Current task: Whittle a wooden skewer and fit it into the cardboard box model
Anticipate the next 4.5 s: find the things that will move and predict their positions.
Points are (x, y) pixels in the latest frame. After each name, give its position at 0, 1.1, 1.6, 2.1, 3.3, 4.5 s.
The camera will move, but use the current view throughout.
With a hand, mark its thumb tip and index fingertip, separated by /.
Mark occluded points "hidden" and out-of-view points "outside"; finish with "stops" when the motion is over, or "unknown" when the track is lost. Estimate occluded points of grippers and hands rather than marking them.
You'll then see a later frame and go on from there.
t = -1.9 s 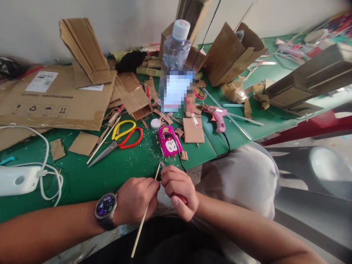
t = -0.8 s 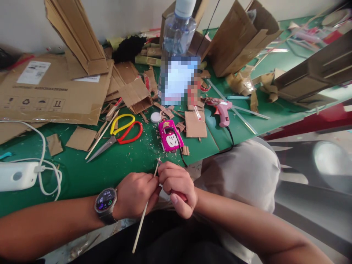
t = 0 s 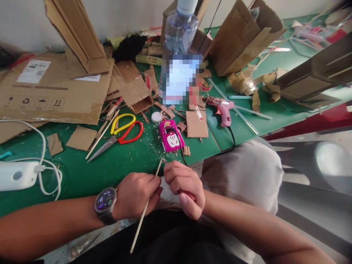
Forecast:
right hand: (179, 198)/(176, 198) (172, 199)/(171, 198) (173, 199)/(172, 197) (174, 196)/(174, 196) (175, 197)/(174, 197) (176, 201)/(174, 200)

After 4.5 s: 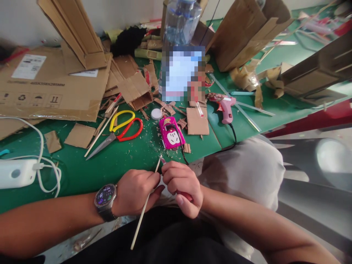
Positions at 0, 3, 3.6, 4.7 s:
wooden skewer: (146, 203) (155, 200) (152, 198) (147, 171)
red-handled craft knife: (179, 191) (185, 190) (180, 190) (168, 201)
right hand: (176, 199)/(174, 198) (177, 193)/(155, 175) (170, 194)/(152, 177) (157, 236)/(159, 212)

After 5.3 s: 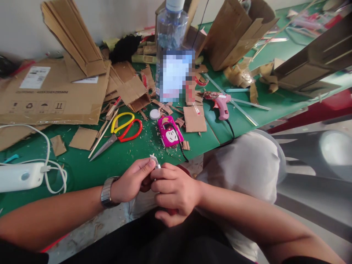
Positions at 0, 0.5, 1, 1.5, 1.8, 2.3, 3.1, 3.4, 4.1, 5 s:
wooden skewer: (150, 166) (149, 166) (145, 155) (149, 156) (150, 157) (149, 159) (151, 158) (152, 158) (150, 159) (148, 172)
red-handled craft knife: (167, 194) (165, 191) (165, 194) (166, 192) (167, 194) (165, 188) (166, 194) (166, 194) (169, 195) (173, 182)
right hand: (156, 217)/(162, 203) (153, 214)/(160, 200) (155, 223)/(155, 202) (154, 190)/(148, 181) (153, 226)/(152, 187) (162, 239)/(153, 186) (161, 241)/(153, 190) (159, 238)/(151, 189) (166, 243)/(155, 196) (170, 227)/(164, 184)

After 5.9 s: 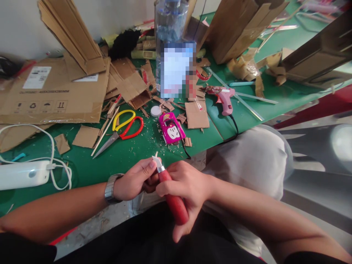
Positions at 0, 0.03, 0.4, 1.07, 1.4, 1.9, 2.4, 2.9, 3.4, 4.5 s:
wooden skewer: (155, 158) (155, 158) (155, 156) (156, 156) (156, 156) (156, 156) (155, 155) (157, 158) (156, 155) (154, 192)
left hand: (157, 160)/(154, 172) (158, 160)/(153, 173) (158, 159)/(152, 172) (159, 158)/(152, 171) (159, 158)/(153, 171) (160, 157)/(154, 171) (160, 158)/(156, 170) (161, 161)/(156, 173) (159, 158)/(158, 170) (160, 157)/(162, 177)
right hand: (171, 247)/(162, 197) (171, 245)/(161, 197) (168, 240)/(160, 195) (169, 239)/(160, 193) (169, 238)/(159, 193) (169, 237)/(159, 192) (167, 235)/(159, 192) (169, 237)/(160, 196) (165, 230)/(157, 190) (173, 242)/(161, 191)

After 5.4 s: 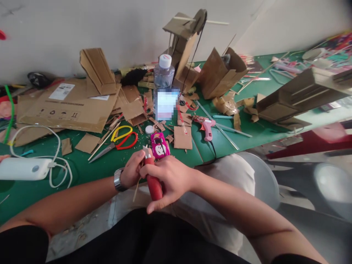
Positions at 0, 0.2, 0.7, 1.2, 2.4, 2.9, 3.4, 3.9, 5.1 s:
wooden skewer: (138, 183) (134, 186) (133, 183) (132, 187) (142, 155) (138, 181) (137, 182) stops
red-handled craft knife: (153, 179) (156, 184) (157, 175) (155, 178) (157, 183) (155, 181) (157, 186) (159, 185) (156, 183)
left hand: (148, 147)/(148, 163) (146, 153)/(146, 168) (142, 149)/(143, 165) (142, 152)/(145, 165) (145, 156)/(146, 167) (145, 155)/(147, 167) (145, 158)/(146, 169) (148, 156)/(147, 173) (147, 155)/(145, 170)
right hand: (146, 216)/(144, 178) (151, 224)/(146, 183) (157, 208)/(145, 179) (155, 210)/(146, 183) (156, 220)/(146, 187) (153, 217)/(144, 186) (156, 229)/(145, 190) (156, 231)/(145, 178) (153, 220)/(146, 180)

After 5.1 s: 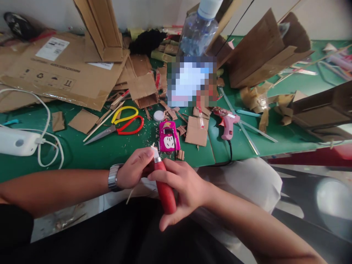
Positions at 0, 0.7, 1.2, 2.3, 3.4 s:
wooden skewer: (137, 180) (138, 182) (140, 176) (138, 179) (145, 178)
left hand: (156, 148)/(150, 165) (157, 152)/(152, 169) (155, 150)/(150, 168) (154, 152)/(154, 168) (156, 148)/(154, 157)
right hand: (158, 234)/(151, 179) (158, 235)/(152, 181) (154, 226)/(150, 173) (160, 242)/(151, 182) (161, 230)/(150, 172)

